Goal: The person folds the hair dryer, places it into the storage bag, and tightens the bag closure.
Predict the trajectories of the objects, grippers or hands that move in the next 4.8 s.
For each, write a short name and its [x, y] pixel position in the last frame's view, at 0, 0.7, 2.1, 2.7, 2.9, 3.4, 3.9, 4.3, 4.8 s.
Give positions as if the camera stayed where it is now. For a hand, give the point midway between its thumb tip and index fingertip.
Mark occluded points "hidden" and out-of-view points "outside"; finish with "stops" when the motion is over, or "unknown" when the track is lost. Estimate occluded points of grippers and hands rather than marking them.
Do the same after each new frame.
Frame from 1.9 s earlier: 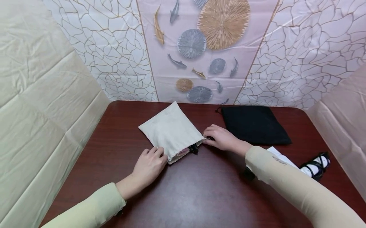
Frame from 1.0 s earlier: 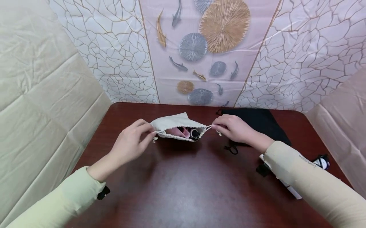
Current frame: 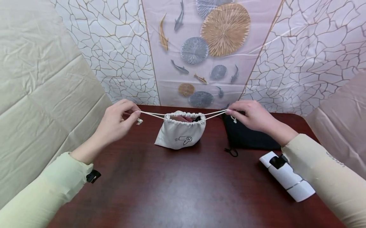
cream drawstring bag: [181, 132] [180, 132] [181, 140] [178, 139] [179, 139] [178, 137] [178, 136] [172, 133] [165, 127]
left hand: [143, 113] [124, 111] [131, 139] [152, 139] [164, 140] [195, 150] [193, 151] [186, 146] [178, 138]
right hand: [230, 113] [245, 129] [235, 153] [224, 152] [222, 153] [218, 154] [220, 156] [221, 156] [224, 156]

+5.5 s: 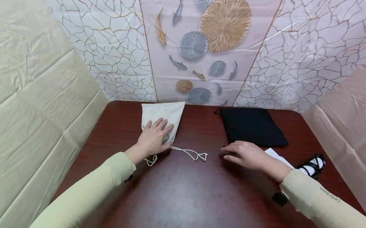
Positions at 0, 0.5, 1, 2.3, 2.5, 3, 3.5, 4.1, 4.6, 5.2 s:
white hair dryer with black cord: [289, 166] [289, 166] [289, 166] [289, 166] [288, 172] [287, 174] [277, 169] [228, 163] [205, 160] [201, 159]
left hand: [176, 134] [181, 137] [188, 137] [193, 145] [194, 147] [193, 149] [192, 149] [185, 146] [175, 147] [173, 148]
right hand: [226, 153] [237, 151] [248, 152] [273, 158] [272, 159] [271, 161] [261, 155] [214, 155] [192, 158] [188, 157]

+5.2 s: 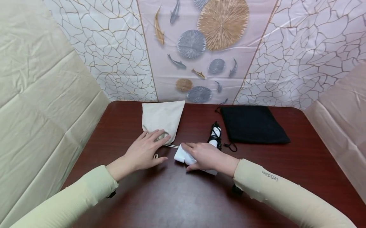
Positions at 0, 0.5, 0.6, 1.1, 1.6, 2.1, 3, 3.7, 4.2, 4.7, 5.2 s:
left hand: [173, 147] [182, 148] [185, 149] [203, 156] [206, 160] [205, 160] [205, 156] stops
right hand: [188, 155] [208, 148] [213, 147] [224, 146] [229, 147] [231, 148] [230, 141] [225, 132] [219, 129] [215, 129] [216, 127]

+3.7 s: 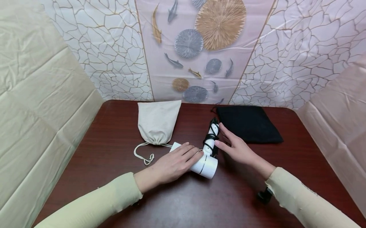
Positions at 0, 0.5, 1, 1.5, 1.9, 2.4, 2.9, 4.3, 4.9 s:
right hand: [221, 131] [215, 129] [211, 129] [212, 127] [211, 132] [207, 127] [204, 129] [204, 136] [217, 129]

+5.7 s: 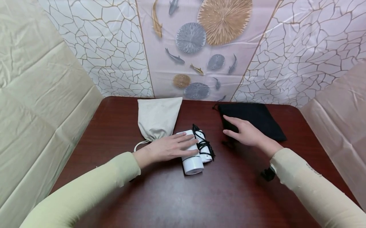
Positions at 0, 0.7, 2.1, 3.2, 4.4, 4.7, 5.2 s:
white hair dryer with black cord: [196, 151] [195, 150] [193, 150] [195, 146] [193, 142] [192, 142] [190, 142]
black drawstring bag: [251, 122] [251, 122] [250, 122] [246, 125] [241, 130] stops
right hand: [227, 123] [230, 121] [232, 122] [240, 118] [241, 124] stops

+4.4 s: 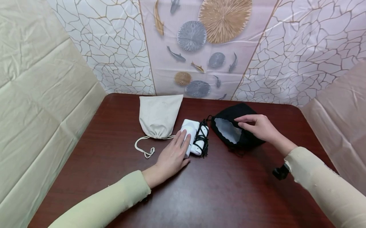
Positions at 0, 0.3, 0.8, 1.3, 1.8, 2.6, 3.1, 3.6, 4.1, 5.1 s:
white hair dryer with black cord: [193, 138] [192, 138] [190, 138] [204, 142] [216, 145] [216, 143] [214, 141] [215, 139] [217, 141] [214, 141]
black drawstring bag: [239, 127] [239, 126] [239, 126] [237, 127] [234, 128] [233, 130] [234, 131] [236, 131] [238, 133] [232, 132]
left hand: [194, 147] [190, 143] [189, 141] [200, 146] [210, 149] [211, 145] [211, 143] [213, 142] [216, 143] [215, 138]
right hand: [240, 122] [240, 121] [240, 121] [238, 122] [234, 124] [233, 129] [233, 132] [234, 136] [232, 136] [228, 139]

